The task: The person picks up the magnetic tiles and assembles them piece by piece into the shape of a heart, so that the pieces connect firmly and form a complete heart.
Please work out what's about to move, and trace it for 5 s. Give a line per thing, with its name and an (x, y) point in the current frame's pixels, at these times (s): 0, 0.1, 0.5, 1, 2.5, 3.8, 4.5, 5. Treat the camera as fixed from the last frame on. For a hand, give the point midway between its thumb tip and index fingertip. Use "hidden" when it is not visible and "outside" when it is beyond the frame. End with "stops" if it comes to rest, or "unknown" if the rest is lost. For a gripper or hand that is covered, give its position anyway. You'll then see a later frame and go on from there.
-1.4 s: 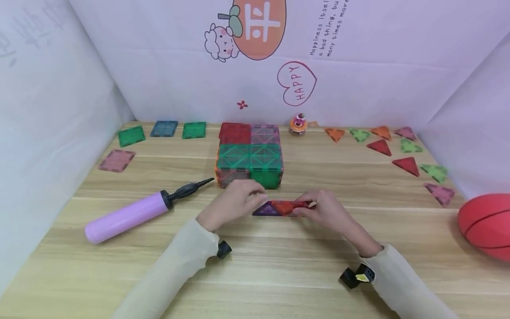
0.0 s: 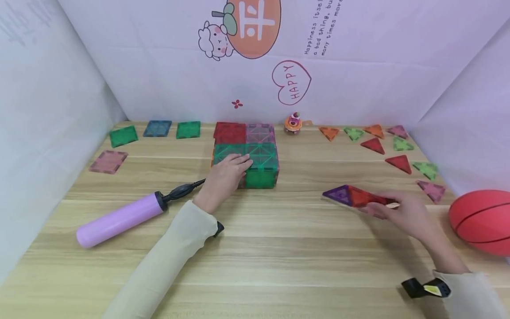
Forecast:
joined purple and orange triangle tiles: (350, 196) (362, 193) (385, 185) stops
pink triangle tile: (375, 209) (386, 208) (405, 205) stops
red triangle tile: (399, 163) (399, 163) (399, 163) (399, 163) (399, 163) (398, 167) (399, 164) (389, 150)
right hand: (373, 202) (387, 199) (411, 193) (407, 193) (422, 154) (405, 171) (403, 166) (393, 154)

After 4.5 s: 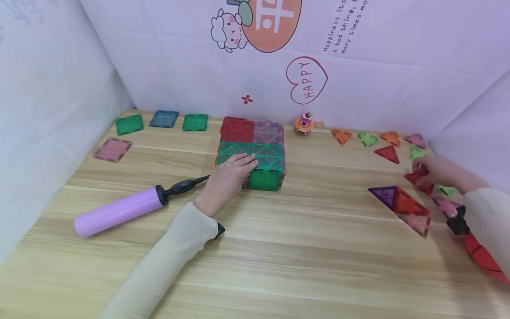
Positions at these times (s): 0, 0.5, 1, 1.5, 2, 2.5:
red triangle tile: (418, 176) (410, 162) (338, 199) (292, 212) (285, 217) (283, 217)
left hand: (257, 169) (258, 169) (258, 168) (259, 170) (261, 171) (270, 180)
right hand: (420, 178) (411, 164) (337, 199) (296, 210) (289, 216) (288, 216)

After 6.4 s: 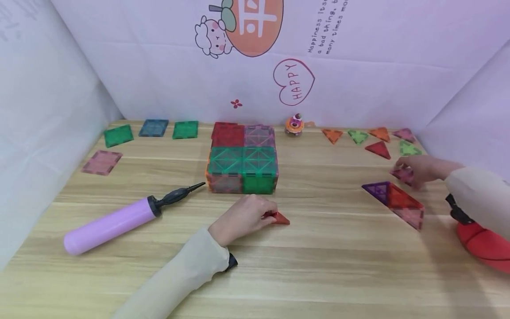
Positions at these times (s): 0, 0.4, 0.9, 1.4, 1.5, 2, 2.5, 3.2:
pink triangle tile: (404, 175) (405, 175) (416, 169) (404, 166) (392, 172) (316, 209) (294, 218) (295, 218)
left hand: (280, 220) (280, 221) (282, 220) (285, 218) (285, 218) (284, 217) (284, 218) (291, 218)
right hand: (413, 177) (413, 181) (419, 166) (410, 165) (398, 172) (323, 208) (302, 219) (312, 207)

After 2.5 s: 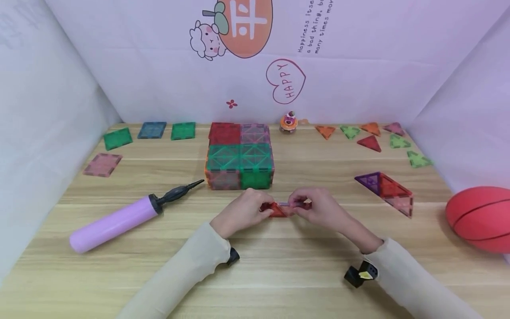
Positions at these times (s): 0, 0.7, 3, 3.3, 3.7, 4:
light green triangle tile: (418, 159) (418, 159) hidden hidden (367, 163) (335, 187)
right hand: (296, 210) (305, 198) unknown

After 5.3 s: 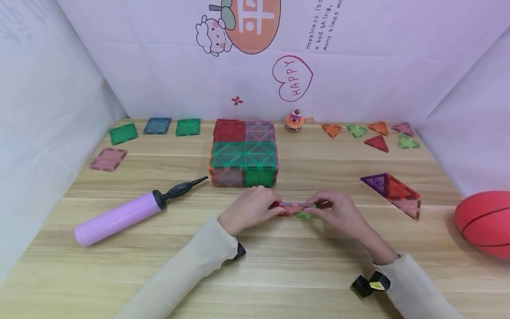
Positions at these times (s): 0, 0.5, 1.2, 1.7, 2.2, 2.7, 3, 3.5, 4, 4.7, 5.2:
red triangle tile: (278, 209) (280, 210) (339, 196) (357, 191) stops
pink triangle tile: (294, 208) (300, 209) (360, 202) (376, 198) stops
light green triangle tile: (306, 214) (314, 215) (373, 216) (388, 217) (389, 218) stops
left hand: (287, 210) (263, 171) (256, 166) stops
right hand: (310, 210) (317, 211) (379, 207) (399, 208) (400, 208) (400, 207) (401, 206) (409, 176) (400, 139) (383, 148) (381, 147)

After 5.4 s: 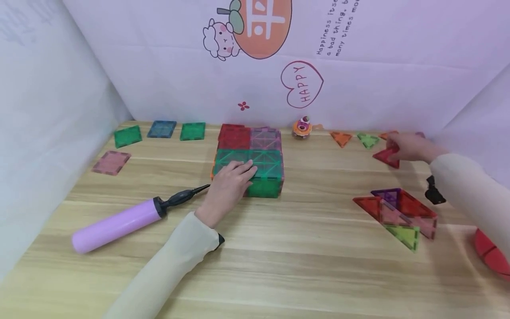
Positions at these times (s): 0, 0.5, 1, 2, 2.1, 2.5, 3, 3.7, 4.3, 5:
red triangle tile: (387, 158) (388, 145) (354, 167) (284, 215) (284, 215) stops
left hand: (260, 176) (261, 176) (262, 176) (262, 176) (262, 176) (285, 196) (288, 212) stops
right hand: (393, 154) (392, 143) (359, 166) (290, 214) stops

